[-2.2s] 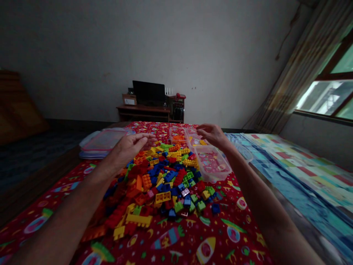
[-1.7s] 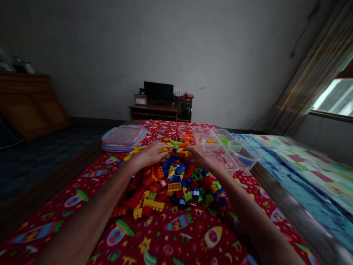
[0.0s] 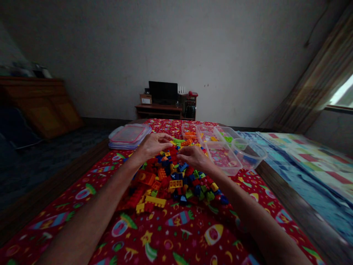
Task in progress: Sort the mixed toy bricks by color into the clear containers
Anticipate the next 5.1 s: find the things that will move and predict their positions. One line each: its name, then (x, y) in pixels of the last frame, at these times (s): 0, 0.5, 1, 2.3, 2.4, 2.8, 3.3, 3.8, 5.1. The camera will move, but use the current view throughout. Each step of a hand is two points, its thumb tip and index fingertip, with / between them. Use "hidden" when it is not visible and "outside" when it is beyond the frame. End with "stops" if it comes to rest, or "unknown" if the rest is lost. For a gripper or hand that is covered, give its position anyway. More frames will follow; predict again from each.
small red brick: (179, 155) (208, 136) hidden (214, 149) hidden hidden hidden hidden hidden
red toy brick: hidden hidden hidden hidden hidden (141, 173) (178, 151) hidden hidden
left hand: (173, 146)/(173, 142) (171, 148)/(174, 147) (172, 154)/(176, 153) (163, 156)/(168, 152) (152, 167)/(158, 162) (146, 178)/(152, 173) (178, 154)/(179, 151) (171, 156)/(177, 154) (161, 161)/(170, 159)
right hand: (176, 156)/(176, 162) (212, 140)/(212, 141) (202, 157)/(197, 157) (219, 144)/(220, 145) (218, 144)/(219, 146) (205, 145)/(205, 148) (180, 157)/(178, 145) (189, 155)/(187, 146) (188, 159)/(188, 160)

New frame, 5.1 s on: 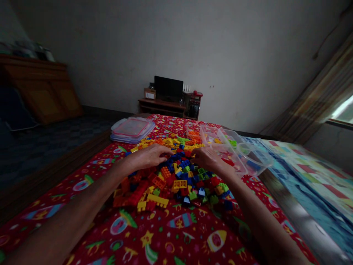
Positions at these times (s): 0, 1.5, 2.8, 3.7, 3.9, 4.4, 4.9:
red toy brick: hidden hidden hidden (166, 149) (170, 153) (179, 155) (211, 139)
left hand: (166, 159)/(175, 157) (166, 156)/(172, 155) (158, 156)/(162, 152) (165, 147)/(168, 140) (170, 155)/(174, 142) (179, 158)/(182, 147) (165, 145)/(166, 140)
right hand: (192, 159)/(192, 160) (193, 155)/(190, 151) (204, 147)/(198, 148) (190, 159)/(182, 155) (192, 157)/(187, 158) (183, 154)/(181, 156) (207, 143)/(208, 138)

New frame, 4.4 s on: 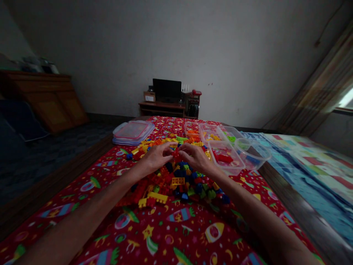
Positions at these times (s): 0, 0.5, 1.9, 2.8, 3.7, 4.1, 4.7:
red toy brick: (176, 154) (206, 136) hidden hidden hidden hidden hidden
long red brick: hidden hidden (153, 163) (172, 155) (179, 154) (193, 146) (223, 149)
left hand: (176, 157)/(179, 145) (162, 145)/(164, 140) (154, 157)/(160, 157) (174, 151)/(173, 148) (175, 161)/(178, 141) (179, 159)/(180, 139) (175, 149)/(179, 147)
right hand: (179, 153)/(177, 154) (203, 140)/(204, 136) (188, 161)/(184, 162) (176, 158)/(175, 158) (184, 149)/(184, 149) (193, 148)/(192, 145) (225, 141)/(223, 139)

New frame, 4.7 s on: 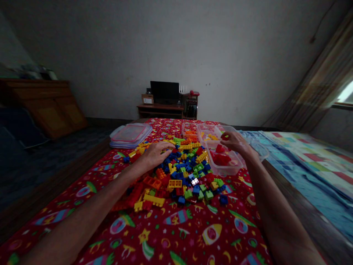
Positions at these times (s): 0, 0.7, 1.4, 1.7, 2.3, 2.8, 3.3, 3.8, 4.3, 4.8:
red toy brick: hidden hidden hidden hidden hidden hidden (174, 172) (181, 151) (214, 140) hidden
left hand: (171, 150)/(176, 148) (174, 152)/(178, 145) (172, 162)/(172, 161) (171, 162)/(171, 161) (184, 151)/(182, 147) (181, 147)/(181, 141) (182, 166)/(176, 163) (179, 157)/(180, 146) (175, 147)/(177, 144) (170, 159)/(171, 154)
right hand: (222, 140)/(221, 139) (195, 155)/(192, 152) (192, 150)/(187, 147) (190, 152)/(185, 147) (180, 158)/(175, 147) (182, 156)/(178, 149) (186, 151)/(183, 149) (182, 156)/(177, 153) (215, 141)/(212, 142) (212, 133)/(209, 136)

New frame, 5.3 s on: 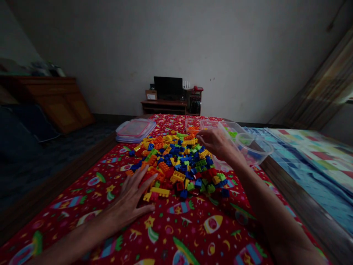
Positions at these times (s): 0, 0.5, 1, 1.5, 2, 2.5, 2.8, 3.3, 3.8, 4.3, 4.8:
small red brick: hidden hidden hidden hidden hidden hidden hidden hidden (188, 144) (203, 129) hidden
pile of mixed toy bricks: (176, 166) (180, 163) (178, 165) (175, 166) (172, 160) (174, 166) (172, 159) (172, 158) (174, 164) stops
left hand: (152, 204)/(155, 177) (178, 164)/(183, 155) (154, 155)/(158, 143) (149, 211)/(148, 169) (190, 217)/(201, 193) (182, 148)/(183, 137) (195, 208)/(204, 189) (191, 184)/(197, 180) (178, 146)/(179, 141) (169, 143)/(171, 143) (176, 139)/(173, 142)
right hand: (198, 137)/(199, 144) (194, 143)/(194, 148) (191, 147)/(189, 150) (222, 205)/(216, 178) (196, 193)/(191, 170) (186, 148)/(182, 141) (200, 155)/(193, 148) (208, 173)/(199, 168) (193, 147)/(189, 142) (205, 130)/(198, 124) (184, 144)/(183, 131)

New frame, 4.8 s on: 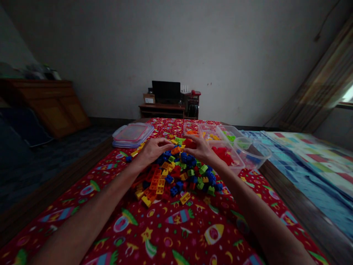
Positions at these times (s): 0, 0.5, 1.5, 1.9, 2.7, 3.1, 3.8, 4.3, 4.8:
handful of red bricks: hidden hidden (170, 155) (181, 148) (184, 151) (220, 142) hidden hidden hidden
small red brick: hidden hidden hidden hidden hidden hidden (177, 160) (171, 154) (174, 148)
left hand: (175, 145)/(172, 147) (175, 144)/(172, 144) (171, 152)/(171, 144) (176, 162)/(177, 156) (181, 154)/(178, 149) (176, 174)/(178, 172) (175, 163)/(176, 162) (173, 153)/(174, 152) (172, 155)/(172, 142)
right hand: (184, 149)/(182, 136) (191, 145)/(190, 143) (183, 153)/(179, 151) (182, 154)/(181, 150) (181, 157)/(180, 155) (219, 145)/(218, 144) (191, 150)/(185, 147) (188, 151)/(185, 152) (174, 152)/(171, 148)

